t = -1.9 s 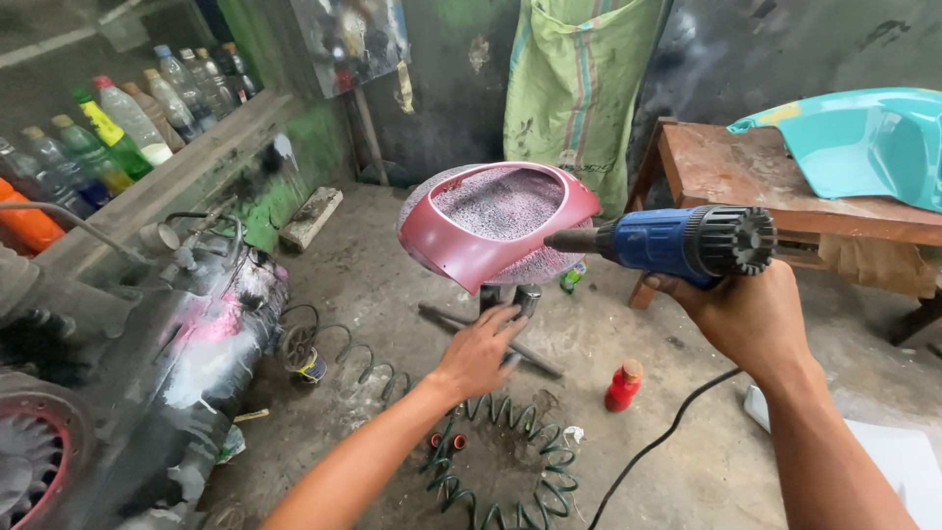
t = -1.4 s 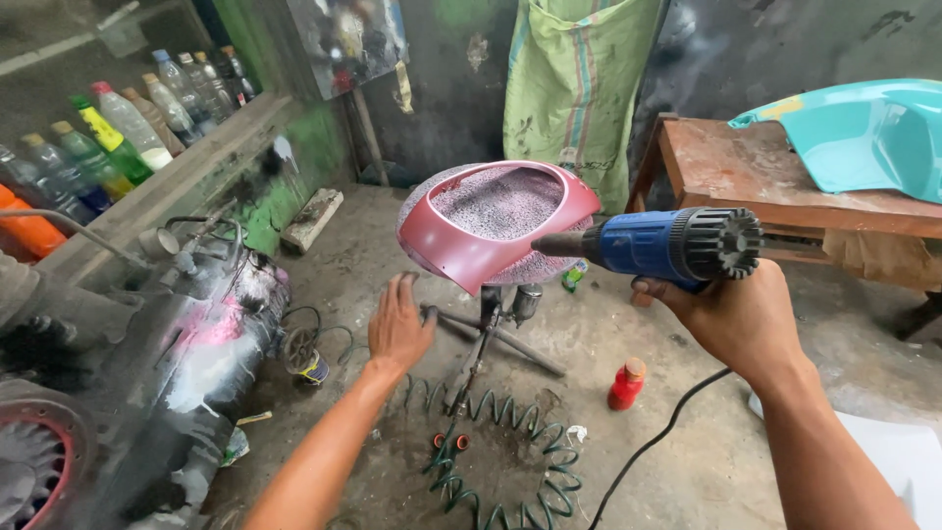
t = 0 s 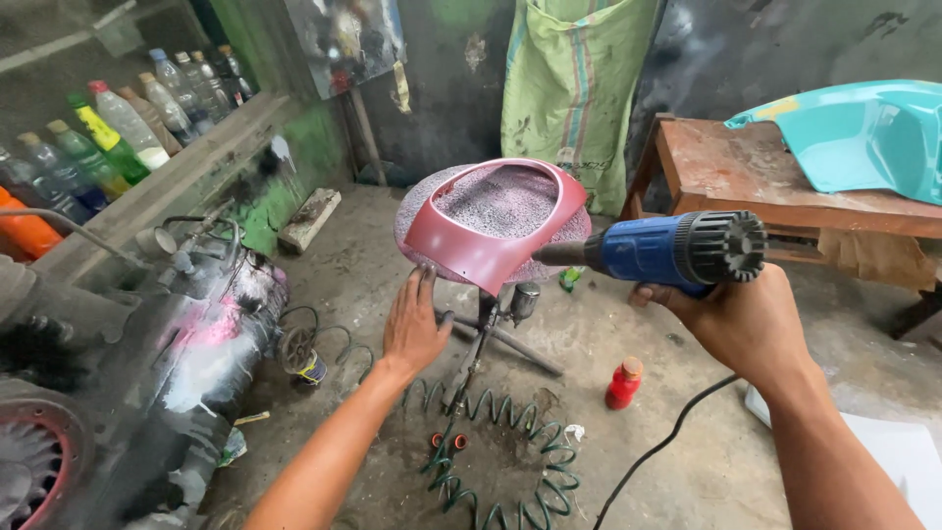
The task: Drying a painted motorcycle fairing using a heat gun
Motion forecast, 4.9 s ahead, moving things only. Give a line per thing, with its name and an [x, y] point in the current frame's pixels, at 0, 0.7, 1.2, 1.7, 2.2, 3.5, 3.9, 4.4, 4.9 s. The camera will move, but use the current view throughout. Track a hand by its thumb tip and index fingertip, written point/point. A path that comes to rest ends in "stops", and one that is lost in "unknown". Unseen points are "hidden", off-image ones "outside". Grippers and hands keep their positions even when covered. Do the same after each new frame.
blue heat gun: [658, 249] [683, 260] [700, 245] [709, 246] [702, 229] [671, 233] [698, 229] [719, 225] [699, 239]
left hand: [452, 316]/[432, 272] [468, 328]/[455, 278] [494, 337]/[490, 286] [492, 334]/[501, 297] [446, 309]/[430, 264] [482, 328]/[474, 278] stops
right hand: [641, 298]/[683, 284] [669, 307]/[694, 265] [684, 293]/[733, 265] [694, 297]/[740, 257] [687, 273]/[734, 271] [657, 278]/[699, 237] [680, 271]/[727, 255] [706, 268]/[756, 265] [685, 283]/[729, 268]

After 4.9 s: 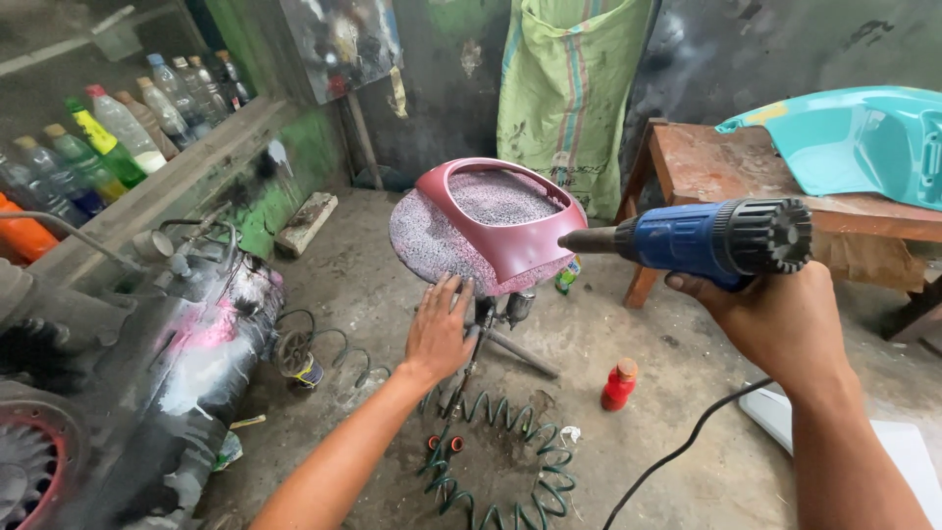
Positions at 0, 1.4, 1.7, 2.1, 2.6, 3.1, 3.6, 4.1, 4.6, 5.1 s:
blue heat gun: [692, 240] [721, 237] [710, 242] [694, 249] [679, 245] [663, 237] [636, 236] [676, 231] [682, 230] [646, 227]
pink motorcycle fairing: [500, 216] [500, 216] [500, 215] [496, 211] [496, 210] [493, 204] [490, 203] [488, 204] stops
left hand: [478, 328]/[471, 280] [476, 326]/[464, 272] [484, 326]/[473, 277] [498, 327]/[494, 278] [464, 318]/[454, 264] [478, 321]/[469, 273] [481, 318]/[476, 273] [462, 317]/[453, 266] [463, 314]/[455, 267] [489, 327]/[482, 276]
right hand: [678, 283]/[720, 268] [706, 276]/[752, 260] [697, 286]/[739, 274] [680, 292]/[727, 281] [669, 285]/[721, 283] [652, 272]/[696, 263] [633, 271]/[667, 272] [662, 263]/[706, 253] [669, 262]/[714, 265] [635, 260]/[660, 278]

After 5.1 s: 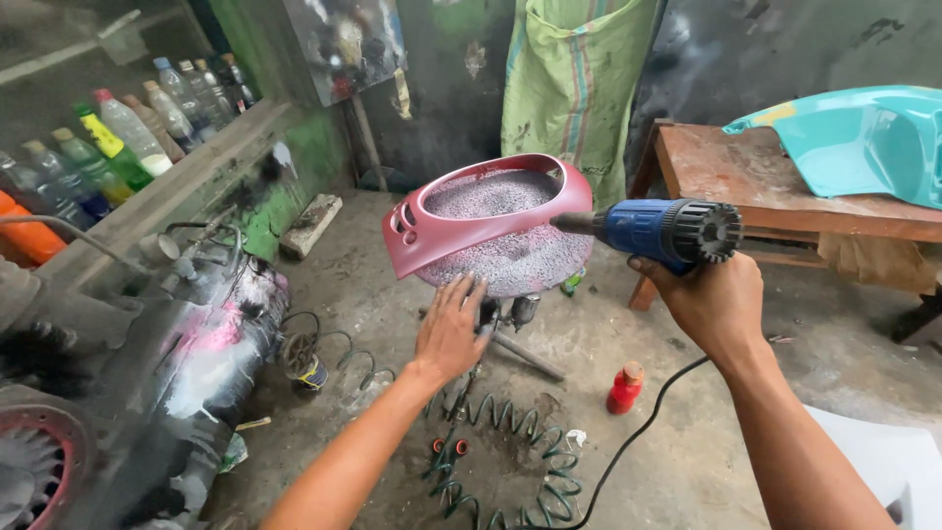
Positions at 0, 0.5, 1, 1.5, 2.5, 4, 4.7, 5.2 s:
blue heat gun: [651, 231] [627, 232] [608, 239] [605, 239] [601, 241] [656, 223] [648, 238] [635, 253]
pink motorcycle fairing: [484, 211] [480, 213] [478, 213] [475, 213] [475, 213] [473, 223] stops
left hand: [492, 331]/[485, 280] [507, 342]/[508, 290] [511, 344]/[512, 293] [498, 345]/[499, 295] [504, 352]/[503, 293] [529, 358]/[527, 299] [527, 359]/[535, 332] [398, 292]/[391, 307]
right hand: [639, 264]/[665, 283] [623, 258]/[650, 279] [607, 273]/[642, 265] [598, 270]/[633, 266] [592, 277]/[627, 258] [641, 259]/[680, 245] [638, 278]/[679, 264] [620, 301]/[631, 253]

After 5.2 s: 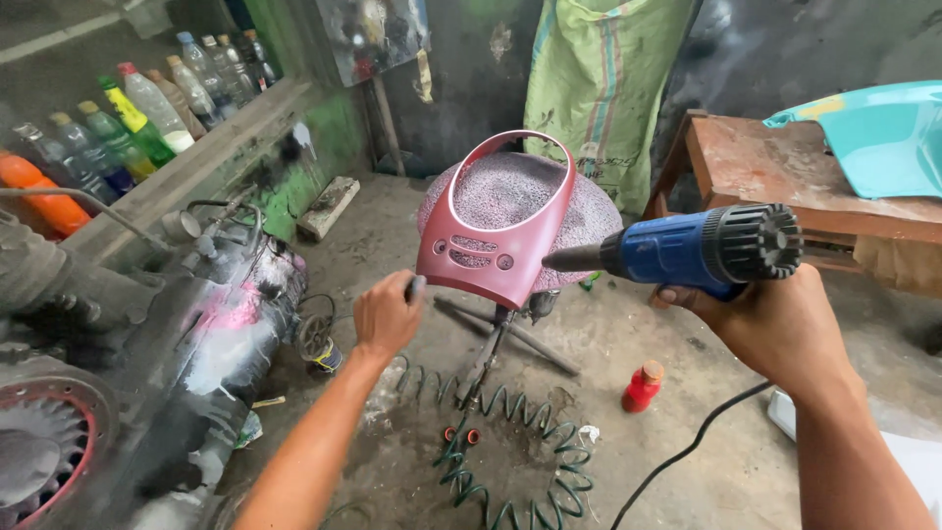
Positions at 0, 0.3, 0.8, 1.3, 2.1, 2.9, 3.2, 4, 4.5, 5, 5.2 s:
blue heat gun: [677, 250] [670, 254] [675, 257] [680, 261] [688, 235] [678, 235] [686, 246] [710, 262] [709, 265] [719, 268] [722, 270]
pink motorcycle fairing: [496, 218] [496, 218] [496, 218] [497, 217] [505, 220] [510, 221] stops
left hand: [420, 279]/[412, 294] [394, 257]/[395, 246] [401, 229]/[413, 228] [408, 226]/[421, 229] [442, 261]/[430, 250] [455, 273]/[438, 256] [457, 273]/[439, 256] [458, 272]/[437, 252] [457, 272]/[441, 256] [474, 278]/[457, 272] [482, 283]/[464, 273]
right hand: [658, 300]/[672, 250] [656, 302]/[683, 236] [667, 305]/[705, 280] [672, 311]/[706, 283] [672, 279]/[716, 245] [667, 280]/[676, 289] [672, 296]/[686, 291] [702, 311]/[739, 285] [702, 315]/[742, 291] [711, 318]/[746, 278] [718, 319]/[757, 295]

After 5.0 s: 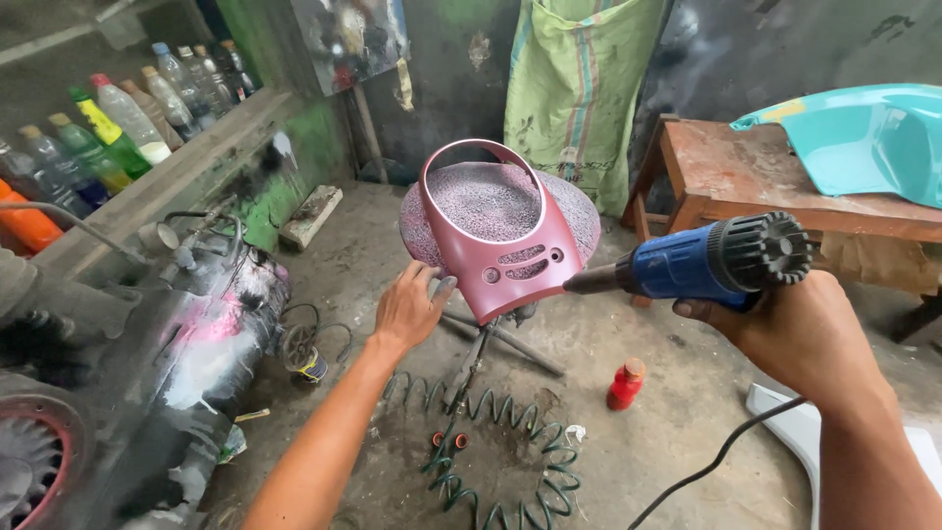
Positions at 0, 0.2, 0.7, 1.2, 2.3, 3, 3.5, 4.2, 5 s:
blue heat gun: [689, 264] [691, 265] [682, 271] [670, 274] [658, 260] [640, 246] [669, 237] [694, 230] [664, 250]
left hand: [456, 281]/[440, 276] [464, 286]/[447, 277] [480, 293]/[462, 286] [482, 297]/[462, 282] [460, 314]/[461, 279] [455, 309]/[448, 267] stops
right hand: [682, 312]/[714, 273] [689, 313]/[725, 288] [680, 319]/[712, 288] [672, 321]/[700, 288] [649, 304]/[663, 242] [632, 295]/[671, 279] [653, 280]/[698, 255] [681, 270]/[733, 271] [651, 299]/[673, 256]

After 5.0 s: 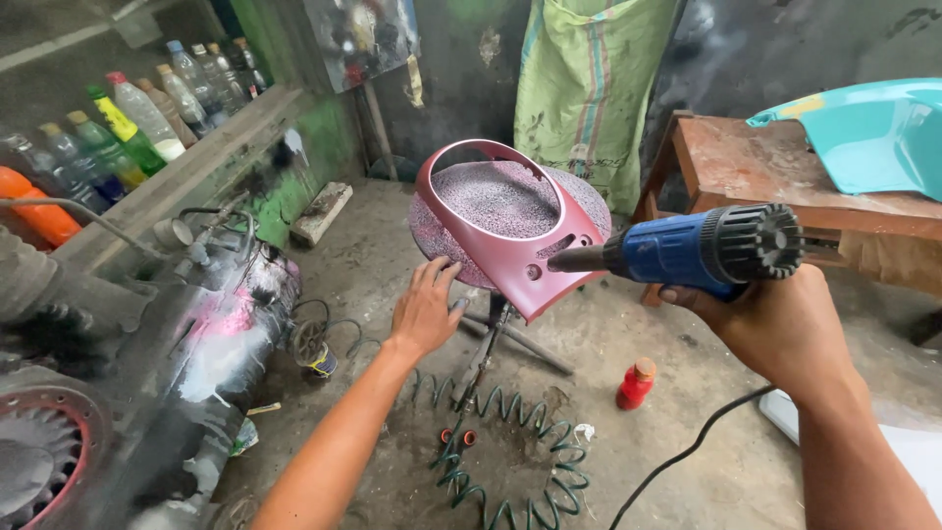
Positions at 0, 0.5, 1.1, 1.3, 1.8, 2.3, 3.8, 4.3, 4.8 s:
blue heat gun: [679, 249] [669, 258] [701, 238] [705, 234] [706, 233] [698, 244] [640, 287] [670, 270] [698, 253]
right hand: [664, 299]/[688, 254] [667, 305]/[706, 288] [692, 283]/[740, 278] [697, 277]/[746, 270] [695, 275]/[751, 274] [692, 291]/[731, 271] [644, 334]/[675, 308] [670, 316]/[708, 299] [694, 301]/[736, 280]

